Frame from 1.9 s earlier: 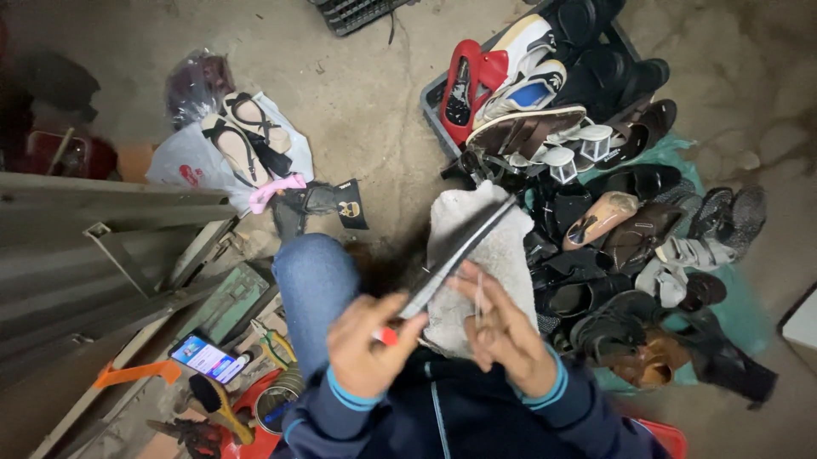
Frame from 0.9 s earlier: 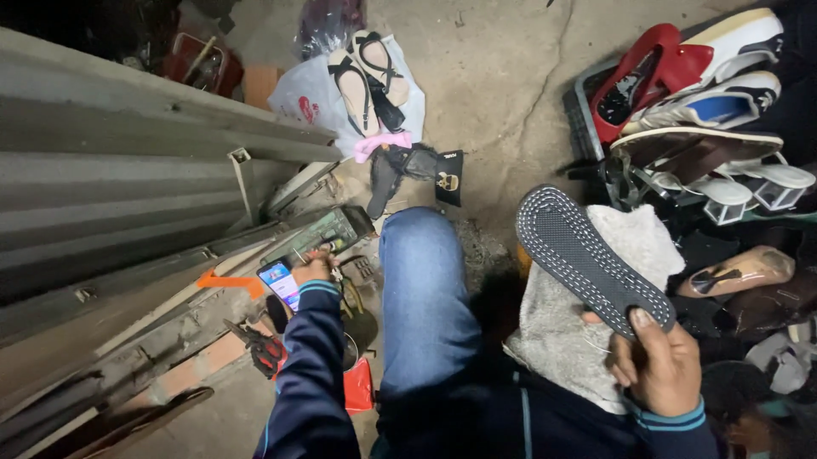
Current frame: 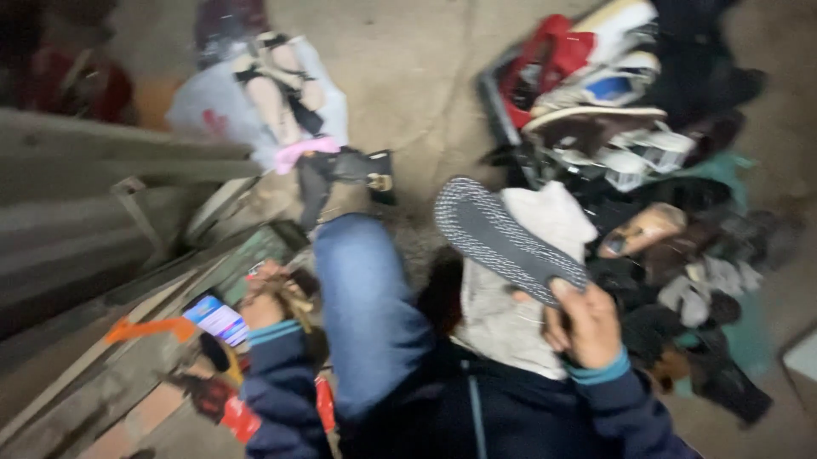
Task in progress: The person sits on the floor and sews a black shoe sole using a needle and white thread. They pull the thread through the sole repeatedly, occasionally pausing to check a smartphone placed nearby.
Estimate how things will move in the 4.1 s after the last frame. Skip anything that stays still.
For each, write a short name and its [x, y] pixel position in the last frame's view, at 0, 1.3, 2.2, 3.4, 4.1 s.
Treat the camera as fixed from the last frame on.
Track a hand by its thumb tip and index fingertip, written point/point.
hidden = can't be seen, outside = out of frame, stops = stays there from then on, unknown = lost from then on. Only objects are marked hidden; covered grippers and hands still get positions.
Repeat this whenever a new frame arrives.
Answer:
black stitched shoe sole: [506, 242] [499, 251] [504, 267] [468, 299] [468, 299]
wooden-handled sewing awl: [294, 296] [542, 300] [517, 304] [440, 352] [440, 352]
left hand: [289, 261]/[290, 252] [524, 326]/[539, 301] [491, 332]/[511, 306] [519, 410]/[533, 370] [434, 345]/[443, 331]
right hand: [558, 279]/[547, 300] [550, 299]/[546, 305] [535, 315]/[537, 299] [508, 445]/[485, 434] [807, 344]/[767, 327]

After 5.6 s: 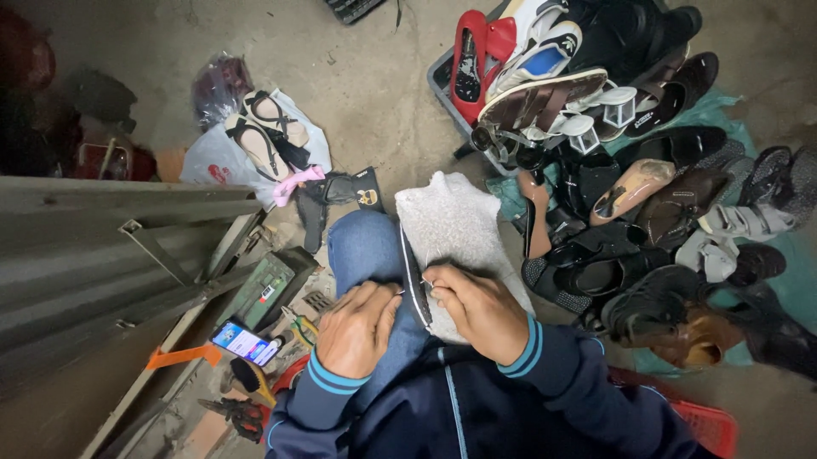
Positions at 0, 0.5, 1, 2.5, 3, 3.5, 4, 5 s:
wooden-handled sewing awl: [393, 295] [378, 305] [325, 322] [386, 308] [284, 324] [386, 313] [127, 406] [292, 318]
white thread: [428, 284] [423, 287] [391, 293] [410, 287] [365, 296] [439, 284] [370, 296] [370, 285]
left hand: [396, 299]/[397, 294] [393, 310]/[389, 300] [343, 326]/[331, 313] [388, 316]/[390, 298] [288, 320]/[288, 317] [380, 322]/[386, 302] [127, 362]/[131, 352] [301, 303]/[287, 286]
right hand: [437, 291]/[427, 279] [445, 306]/[426, 270] [442, 323]/[428, 279] [426, 281]/[426, 263] [442, 314]/[438, 320] [488, 292]/[475, 294] [672, 186]/[676, 220] [435, 291]/[430, 281]

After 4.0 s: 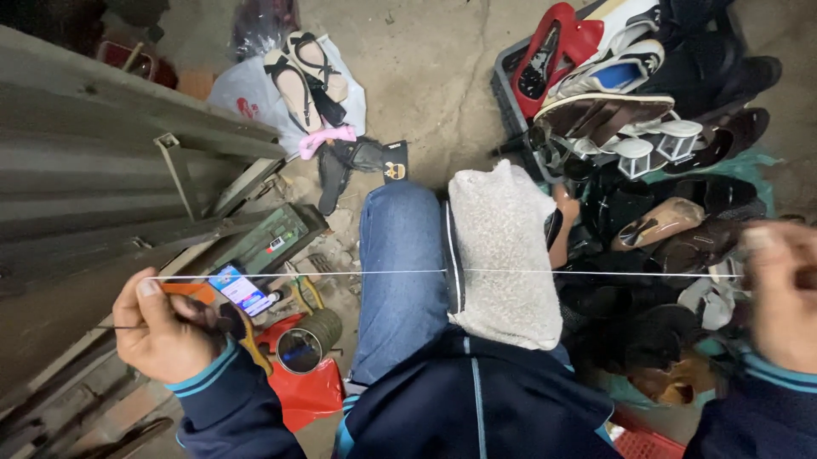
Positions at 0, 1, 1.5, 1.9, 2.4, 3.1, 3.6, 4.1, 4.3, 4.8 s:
black stitched shoe sole: [452, 258] [452, 258] [472, 252] [498, 258] [504, 239] [504, 238] [478, 239] [467, 240] [459, 243] [459, 243]
wooden-handled sewing awl: [143, 328] [325, 273] [442, 288] [414, 261] [515, 272] [520, 266] [475, 267] [461, 259] [429, 255] [451, 263]
white thread: [434, 270] [427, 259] [427, 259] [487, 252] [441, 258] [441, 258] [441, 258] [462, 256] [470, 255] [490, 252]
left hand: [154, 282]/[160, 272] [339, 261]/[329, 240] [461, 283]/[466, 251] [422, 269]/[425, 239] [496, 292]/[513, 270] [504, 290]/[520, 266] [449, 290]/[471, 269] [444, 269]/[466, 253] [435, 265]/[439, 247] [450, 269]/[453, 259]
right hand: [759, 229]/[752, 262] [495, 280]/[491, 268] [474, 317]/[506, 279] [539, 284]/[541, 296] [549, 268]/[537, 290] [544, 270]/[533, 289] [494, 276]/[508, 268] [462, 289]/[491, 271] [547, 257]/[553, 258] [504, 298]/[500, 294]

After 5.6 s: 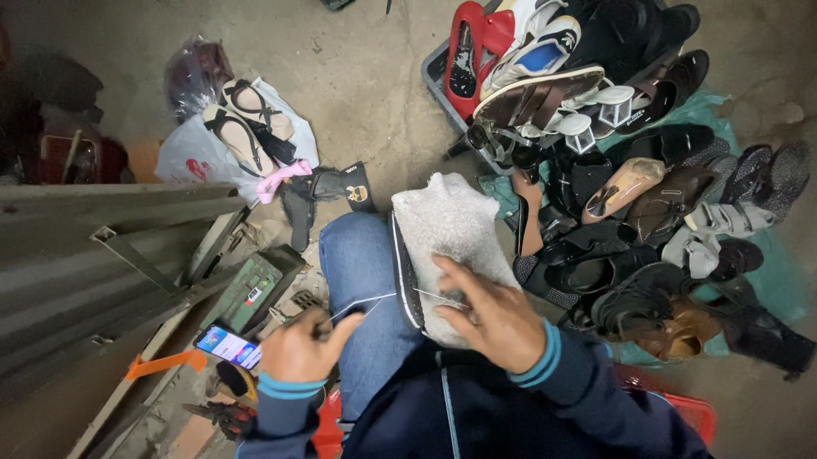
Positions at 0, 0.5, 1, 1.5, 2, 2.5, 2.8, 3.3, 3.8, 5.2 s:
black stitched shoe sole: [405, 273] [405, 273] [405, 273] [414, 267] [416, 261] [424, 248] [425, 249] [434, 252] [431, 249] [427, 254]
wooden-handled sewing awl: [327, 326] [338, 335] [341, 348] [385, 349] [395, 295] [388, 306] [384, 312] [377, 322] [253, 347] [427, 322]
white thread: [380, 298] [373, 301] [372, 300] [374, 294] [397, 281] [325, 312] [350, 301] [434, 273] [389, 281] [370, 310]
left hand: [363, 324]/[325, 337] [360, 321]/[349, 347] [370, 332]/[362, 343] [413, 335]/[413, 343] [393, 288]/[395, 292] [76, 437]/[124, 446] [126, 432]/[133, 429] [400, 312]/[398, 295] [259, 328]/[260, 322] [448, 308]/[457, 287]
right hand: [439, 313]/[437, 262] [433, 276]/[428, 268] [459, 310]/[456, 312] [431, 320]/[433, 273] [440, 311]/[445, 275] [460, 278]/[466, 269] [467, 273]/[480, 274] [483, 275]/[501, 285] [477, 270]/[492, 277] [472, 312]/[490, 299]

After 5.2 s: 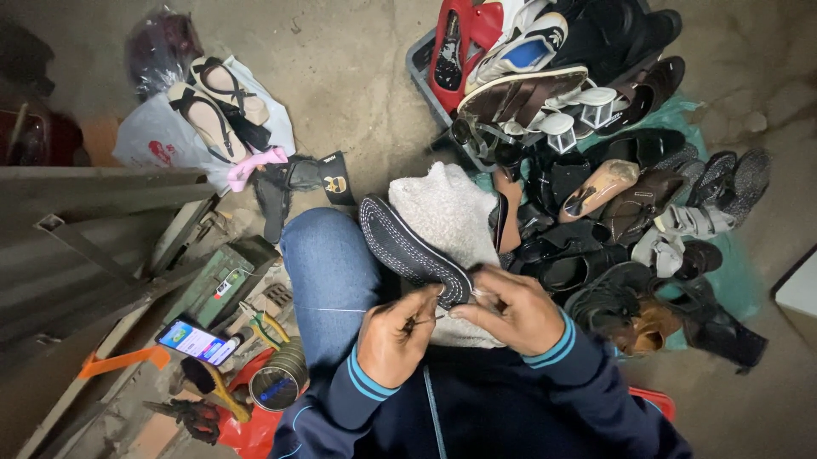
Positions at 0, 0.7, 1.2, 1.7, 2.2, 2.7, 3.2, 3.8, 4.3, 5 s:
black stitched shoe sole: [411, 252] [415, 245] [415, 247] [408, 255] [400, 258] [390, 266] [390, 266] [390, 266] [390, 266] [390, 257]
wooden-handled sewing awl: [410, 323] [436, 276] [435, 279] [401, 291] [397, 289] [382, 296] [382, 291] [366, 304] [330, 318] [356, 337]
white thread: [351, 310] [361, 297] [361, 297] [361, 297] hidden hidden hidden [409, 291] [364, 306] [386, 287]
left hand: [432, 308]/[442, 287] [425, 312]/[434, 279] [424, 310]/[436, 282] [381, 317]/[402, 291] [377, 302]/[398, 280] [375, 307]/[379, 294] [380, 297]/[378, 294] [381, 314]/[356, 310] [348, 320]/[323, 344] [389, 324]/[389, 324]
right hand: [456, 313]/[474, 300] [466, 279]/[489, 293] [467, 278]/[489, 292] [438, 291]/[460, 296] [406, 310]/[439, 308] [464, 260]/[482, 254] [446, 317]/[433, 316] [425, 303]/[413, 272] [450, 307]/[481, 325] [407, 316]/[414, 274]

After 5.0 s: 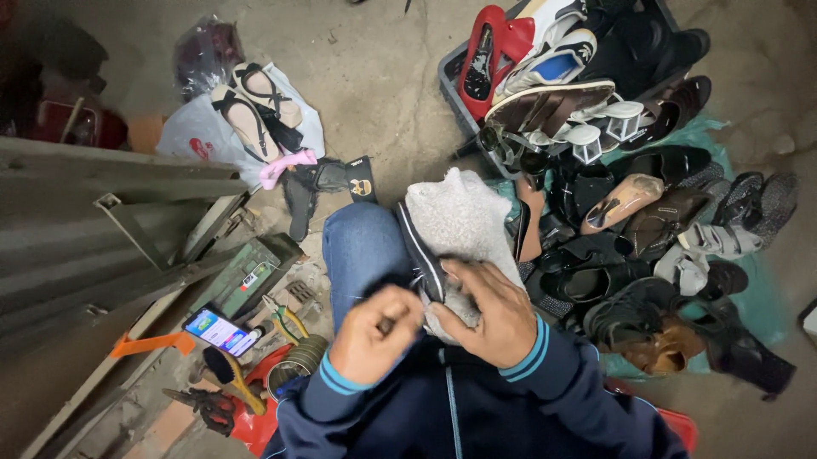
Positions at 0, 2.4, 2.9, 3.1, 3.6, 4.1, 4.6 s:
black stitched shoe sole: [420, 251] [433, 244] [440, 251] [439, 252] [442, 250] stops
wooden-handled sewing awl: [386, 325] hidden [424, 316] [423, 317] [430, 311] [420, 281] [459, 271]
white thread: [416, 279] hidden [396, 271] [394, 271] [396, 263] [387, 258] [374, 270]
right hand: [436, 307]/[445, 266] [476, 268]/[481, 258] [481, 287]/[482, 279] [550, 232]/[545, 248] [489, 299]/[486, 256] [489, 278]/[512, 294] [490, 269]/[513, 288]

